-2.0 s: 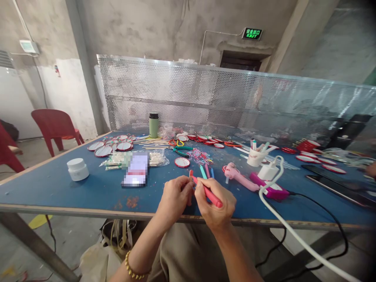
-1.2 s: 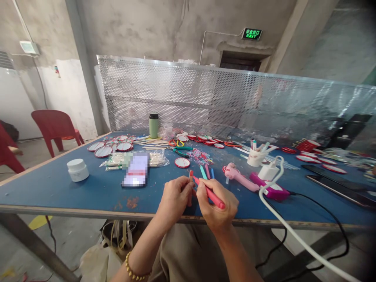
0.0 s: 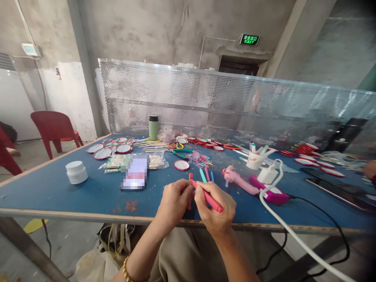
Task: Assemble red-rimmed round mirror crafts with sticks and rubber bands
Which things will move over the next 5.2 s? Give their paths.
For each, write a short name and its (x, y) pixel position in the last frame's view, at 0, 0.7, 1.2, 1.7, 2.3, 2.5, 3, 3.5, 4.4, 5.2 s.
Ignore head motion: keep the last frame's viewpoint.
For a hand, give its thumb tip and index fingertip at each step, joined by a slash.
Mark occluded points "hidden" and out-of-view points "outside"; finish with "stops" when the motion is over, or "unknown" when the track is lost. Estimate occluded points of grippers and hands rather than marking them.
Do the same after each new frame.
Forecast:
pink marker pen: (207, 196) (207, 196) (206, 196) (206, 198) (224, 194) (224, 194) (221, 193) stops
left hand: (194, 185)/(194, 198) (193, 185)/(195, 198) (192, 186)/(194, 198) (193, 185)/(193, 198) (194, 189)/(197, 199) (195, 189)/(196, 198) (199, 191)/(198, 201) (199, 192)/(199, 203) stops
right hand: (200, 186)/(196, 187) (201, 187)/(196, 187) (199, 187)/(195, 188) (200, 189)/(195, 187) (217, 187)/(211, 184) (217, 188)/(211, 185) (215, 186)/(208, 187) (214, 186)/(208, 187) (213, 186)/(206, 187) (213, 186)/(207, 184)

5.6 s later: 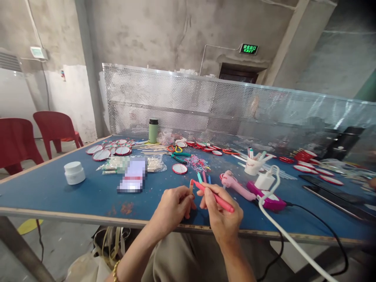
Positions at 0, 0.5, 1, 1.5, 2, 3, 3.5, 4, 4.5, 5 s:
pink marker pen: (213, 197) (212, 198) (213, 197) (213, 197) (212, 197) (229, 182) (213, 168) hidden hidden hidden
left hand: (193, 195)/(195, 208) (192, 195)/(195, 208) (192, 195)/(195, 208) (192, 195)/(195, 208) (191, 196)/(194, 207) (190, 194)/(191, 202) (189, 194)/(191, 202) (190, 193)/(191, 205) (189, 193)/(191, 203) (188, 194)/(191, 201)
right hand: (207, 190)/(202, 187) (206, 192)/(200, 188) (207, 191)/(202, 188) (207, 190)/(202, 188) (206, 190)/(201, 188) (227, 194)/(219, 181) (212, 166)/(208, 162) (205, 180)/(206, 175) (197, 175)/(199, 174) (198, 169)/(194, 171)

